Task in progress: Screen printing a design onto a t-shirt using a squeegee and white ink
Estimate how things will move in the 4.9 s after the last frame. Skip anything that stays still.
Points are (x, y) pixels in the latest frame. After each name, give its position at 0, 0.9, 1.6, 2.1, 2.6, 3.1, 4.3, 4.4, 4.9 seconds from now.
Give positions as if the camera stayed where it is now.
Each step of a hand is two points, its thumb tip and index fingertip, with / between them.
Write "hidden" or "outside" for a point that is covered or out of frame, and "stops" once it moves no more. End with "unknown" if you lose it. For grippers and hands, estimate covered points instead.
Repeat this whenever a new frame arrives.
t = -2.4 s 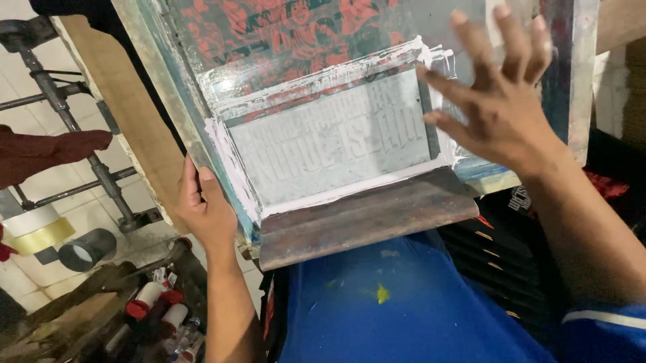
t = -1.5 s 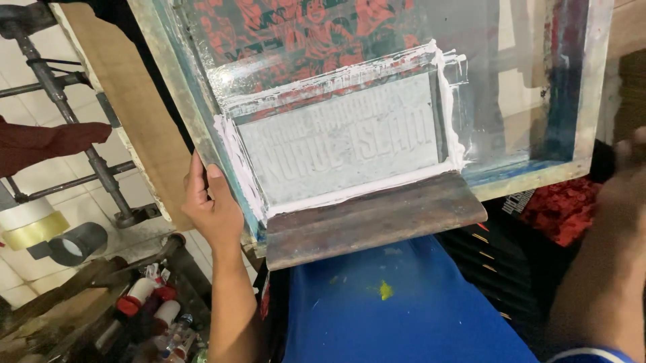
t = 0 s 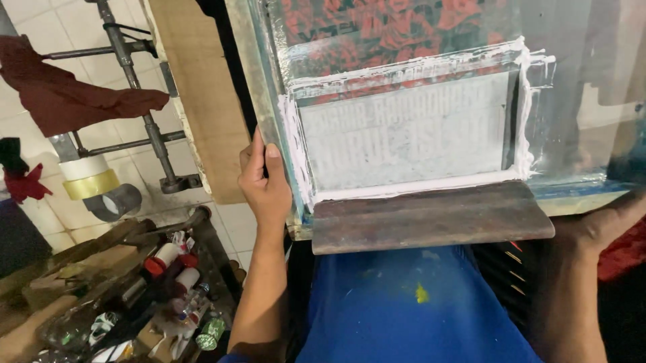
right hand: (636, 171)/(618, 151) (614, 171)/(593, 164) (637, 172)/(616, 145) (644, 170)/(610, 152) (620, 177)/(608, 153) (610, 187)/(603, 168) outside/(615, 149) outside/(617, 151) (495, 246)/(512, 215)

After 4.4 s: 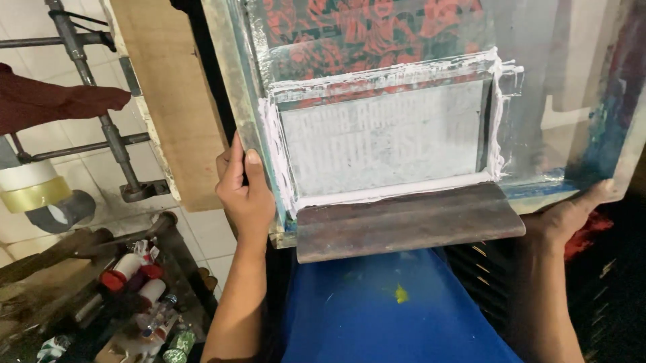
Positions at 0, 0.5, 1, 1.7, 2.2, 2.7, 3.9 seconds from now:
wooden screen printing frame: (434, 96) (433, 97) (417, 104) (404, 103) (402, 95) (397, 98) (412, 103)
wooden squeegee: (408, 222) (405, 223) (409, 174) (415, 193) (401, 113) (405, 127) (408, 206)
right hand: (607, 183)/(570, 154) (473, 247)/(488, 217) (391, 191)/(389, 175) (394, 201)/(382, 191) (378, 102)/(373, 122) (383, 131)/(372, 128) (393, 205)/(379, 201)

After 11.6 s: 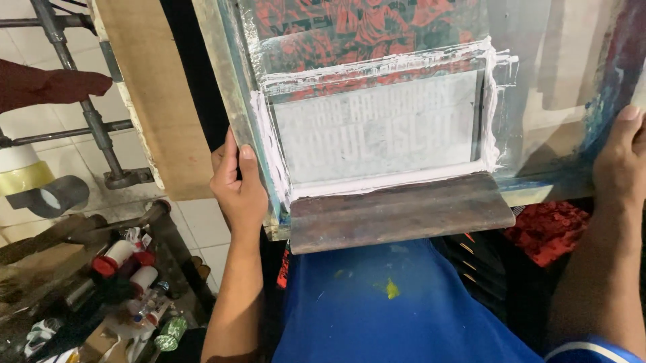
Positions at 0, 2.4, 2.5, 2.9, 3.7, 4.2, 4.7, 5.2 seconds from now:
wooden screen printing frame: (429, 86) (424, 80) (431, 84) (429, 84) (413, 70) (412, 63) (401, 73) (411, 79)
wooden squeegee: (400, 213) (400, 213) (400, 213) (398, 172) (391, 68) (390, 86) (400, 168) (399, 161)

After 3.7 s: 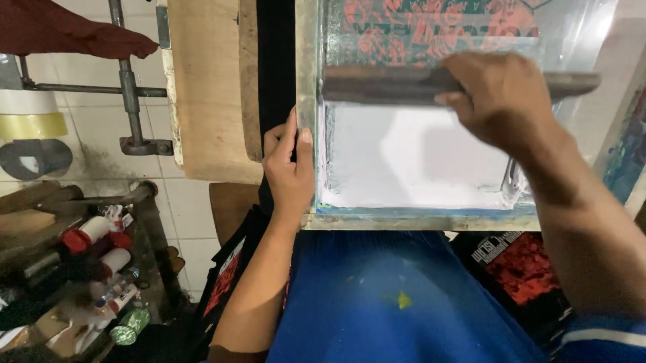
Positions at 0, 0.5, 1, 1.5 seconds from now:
wooden squeegee: (456, 86) (457, 101) (444, 179) (447, 171)
right hand: (441, 83)/(448, 84) (458, 107)/(438, 105) (435, 181)/(430, 178) (441, 169)/(429, 166)

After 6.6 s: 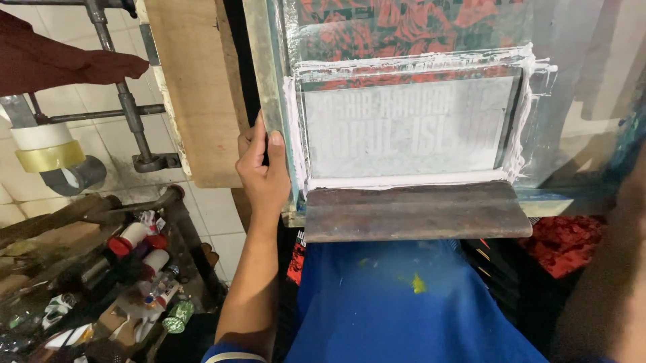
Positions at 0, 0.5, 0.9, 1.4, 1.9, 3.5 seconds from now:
wooden screen printing frame: (459, 86) (462, 85) (459, 87) (457, 79) (458, 82) (442, 88)

